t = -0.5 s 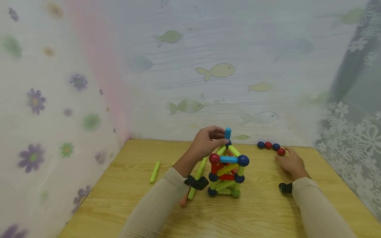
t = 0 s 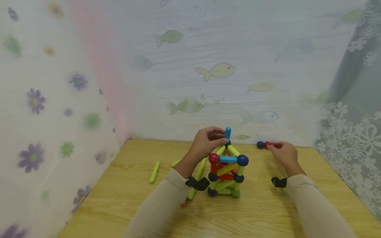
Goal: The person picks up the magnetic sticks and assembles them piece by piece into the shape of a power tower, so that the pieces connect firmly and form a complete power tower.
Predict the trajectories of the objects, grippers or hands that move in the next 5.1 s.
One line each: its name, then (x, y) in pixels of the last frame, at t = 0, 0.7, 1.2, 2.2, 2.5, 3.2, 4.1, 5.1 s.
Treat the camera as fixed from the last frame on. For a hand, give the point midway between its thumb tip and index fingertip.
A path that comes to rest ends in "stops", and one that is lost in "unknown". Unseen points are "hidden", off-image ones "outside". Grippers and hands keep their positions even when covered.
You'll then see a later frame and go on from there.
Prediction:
red magnetic ball: (275, 145) (229, 123) stops
short lime-green magnetic stick: (153, 177) (153, 177) hidden hidden hidden hidden (152, 179) (195, 146)
long lime-green magnetic stick: hidden hidden (161, 204) (161, 204) (160, 204) (160, 196) (158, 190) (158, 190)
left hand: (225, 136) (223, 136) (178, 170) (159, 191) (156, 200) (154, 194) (153, 172) (195, 144)
right hand: (268, 144) (230, 123) (236, 155) (243, 153) (243, 153) (243, 154) (242, 153) (238, 156)

